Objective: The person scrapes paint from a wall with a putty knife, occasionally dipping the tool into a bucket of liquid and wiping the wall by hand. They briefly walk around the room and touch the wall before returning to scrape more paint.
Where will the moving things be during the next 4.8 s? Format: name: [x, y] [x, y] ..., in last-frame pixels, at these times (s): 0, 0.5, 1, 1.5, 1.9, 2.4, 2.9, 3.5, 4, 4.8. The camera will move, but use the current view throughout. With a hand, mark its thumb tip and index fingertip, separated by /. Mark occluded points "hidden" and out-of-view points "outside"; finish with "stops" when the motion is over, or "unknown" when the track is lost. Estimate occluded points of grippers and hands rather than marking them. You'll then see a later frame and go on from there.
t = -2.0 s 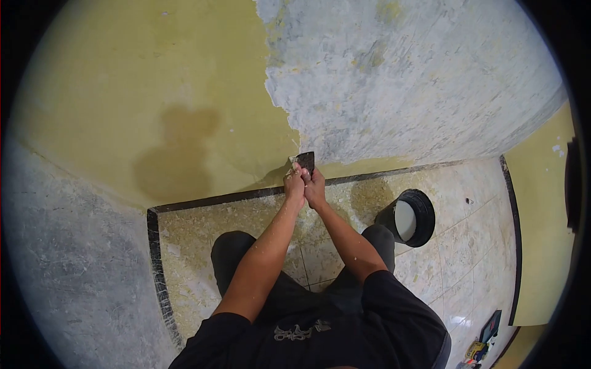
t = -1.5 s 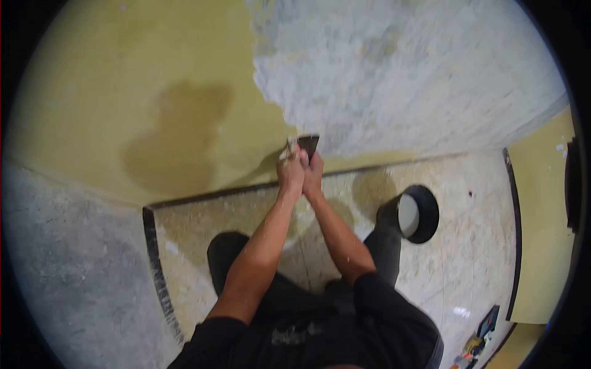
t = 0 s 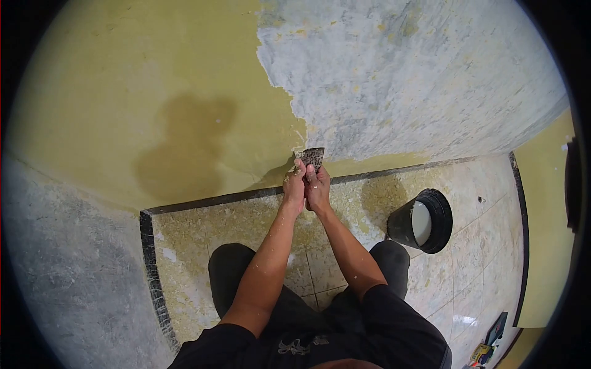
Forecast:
dark metal putty knife: [312, 165] [314, 156] [317, 163] [316, 161] [317, 156] [319, 150] stops
left hand: [298, 160]/[307, 161] [304, 155]/[310, 155] [309, 164]/[310, 168] [309, 162]/[311, 165] [308, 156]/[311, 159] [309, 148]/[316, 151] [309, 149]/[315, 153] [315, 150]/[319, 152] [311, 150]/[318, 152] [308, 148]/[315, 150]
right hand: [310, 164]/[303, 163] [309, 157]/[304, 155] [313, 164]/[308, 165] [312, 163]/[308, 162] [312, 159]/[308, 157] [313, 154]/[308, 155] stops

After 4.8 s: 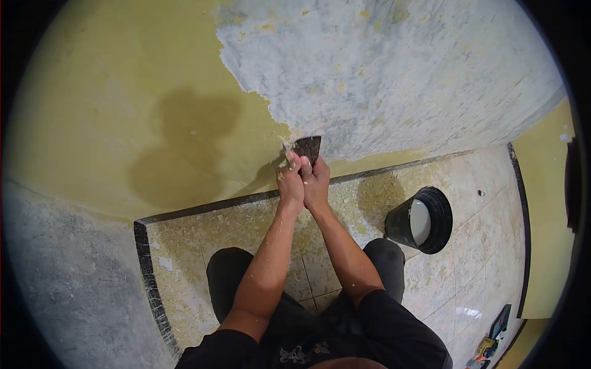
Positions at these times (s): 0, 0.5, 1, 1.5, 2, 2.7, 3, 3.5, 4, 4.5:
dark metal putty knife: [307, 155] [308, 156] [310, 164] [309, 161] [311, 156] [304, 143] [306, 151] [306, 158] [315, 155] [314, 152]
left hand: [295, 153]/[304, 153] [295, 152]/[302, 152] [298, 159]/[304, 161] [295, 153]/[303, 159] [294, 150]/[304, 155] [286, 142]/[300, 147] [289, 146]/[301, 154] [294, 152]/[301, 162] [303, 151]/[313, 159] [300, 145]/[307, 146]

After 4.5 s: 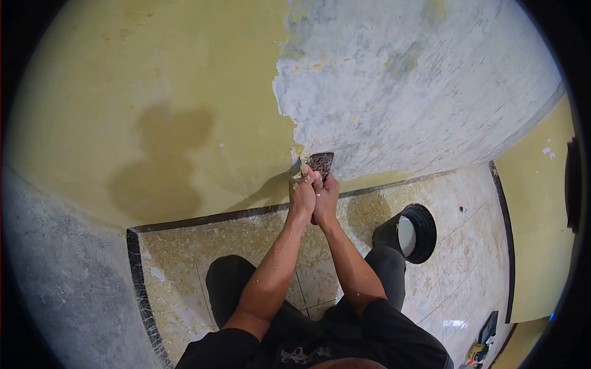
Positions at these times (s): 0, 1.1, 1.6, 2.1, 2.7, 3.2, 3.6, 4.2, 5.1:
dark metal putty knife: [320, 171] [319, 170] [320, 170] [320, 164] [320, 168] [317, 167] [319, 167] [317, 168] [314, 159]

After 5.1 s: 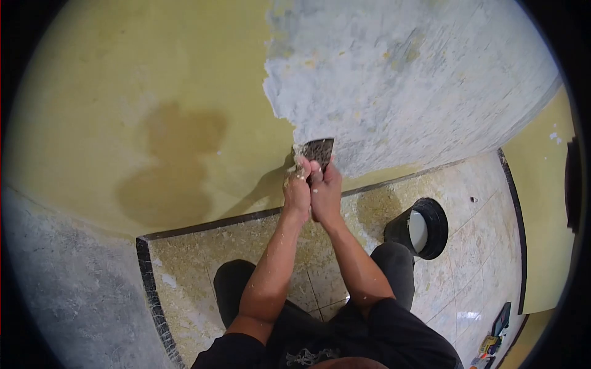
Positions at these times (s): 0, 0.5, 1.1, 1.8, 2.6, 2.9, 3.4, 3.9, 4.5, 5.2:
dark metal putty knife: [318, 160] [324, 165] [325, 163] [318, 164] [317, 161] [321, 165] [324, 168] [329, 154] [368, 191] [425, 228]
left hand: [304, 157]/[322, 160] [309, 162]/[323, 163] [315, 159]/[331, 163] [302, 159]/[313, 162] [307, 154]/[320, 157] [305, 158]/[318, 165] [309, 160]/[324, 164] [312, 147]/[336, 151] [317, 214]/[338, 200] [281, 236]/[286, 228]
right hand: [313, 165]/[306, 162] [319, 169]/[312, 169] [321, 168]/[316, 170] [313, 168]/[307, 165] [311, 164]/[306, 160] [315, 166]/[309, 165] [318, 170]/[311, 168] [323, 157]/[314, 157] [377, 201]/[380, 197] [428, 229]/[430, 228]

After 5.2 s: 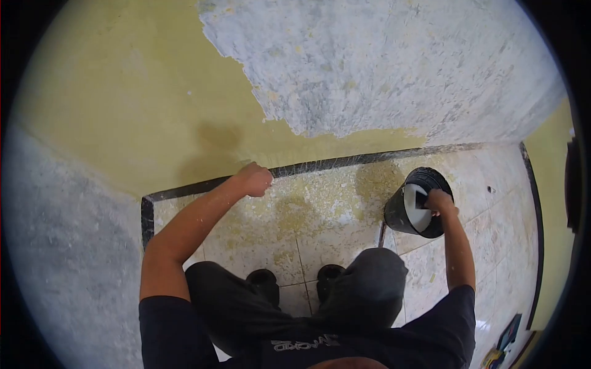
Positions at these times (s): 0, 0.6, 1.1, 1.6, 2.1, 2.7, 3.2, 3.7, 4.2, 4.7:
dark metal putty knife: [425, 201] [431, 204] [358, 182] [427, 203] [429, 214] [425, 217] [434, 162] [312, 147] [310, 150] [311, 146]
left hand: [261, 190]/[269, 184] [326, 183]/[333, 171] [342, 189]/[357, 166] [320, 204]/[331, 194] [416, 208]/[418, 204] [413, 212]/[415, 209] [371, 170]/[370, 166] [299, 145]/[315, 144] [302, 145]/[311, 152] [305, 143]/[314, 148]
right hand: [427, 201]/[431, 201] [440, 202]/[441, 200] [369, 185]/[374, 189] [431, 205]/[434, 210] [430, 213]/[430, 216] [425, 214]/[424, 217] [437, 166]/[439, 165] [309, 144]/[309, 149] stops

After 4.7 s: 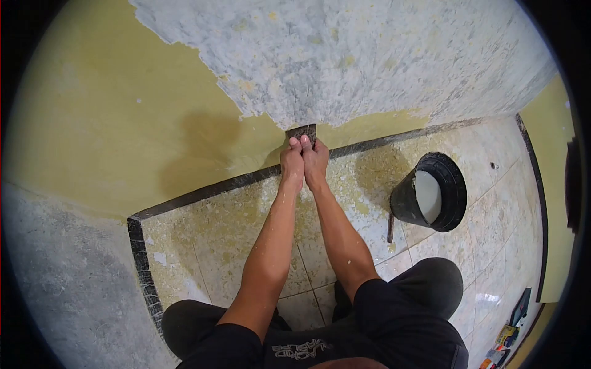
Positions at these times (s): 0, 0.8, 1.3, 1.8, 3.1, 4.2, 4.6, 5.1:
dark metal putty knife: [303, 140] [309, 140] [308, 134] [314, 136] [309, 142] [293, 131] [303, 146] [294, 139]
left hand: [294, 138]/[307, 142] [301, 138]/[313, 140] [298, 131]/[310, 134] [302, 135]/[316, 138] [300, 142]/[312, 142] [281, 134]/[295, 136] [290, 143]/[305, 147] [283, 140]/[296, 139]
right hand: [304, 137]/[301, 144] [310, 137]/[306, 144] [307, 131]/[303, 136] [313, 133]/[310, 140] [308, 139]/[306, 145] [291, 133]/[291, 136] [301, 142]/[300, 147] [292, 138]/[293, 143]

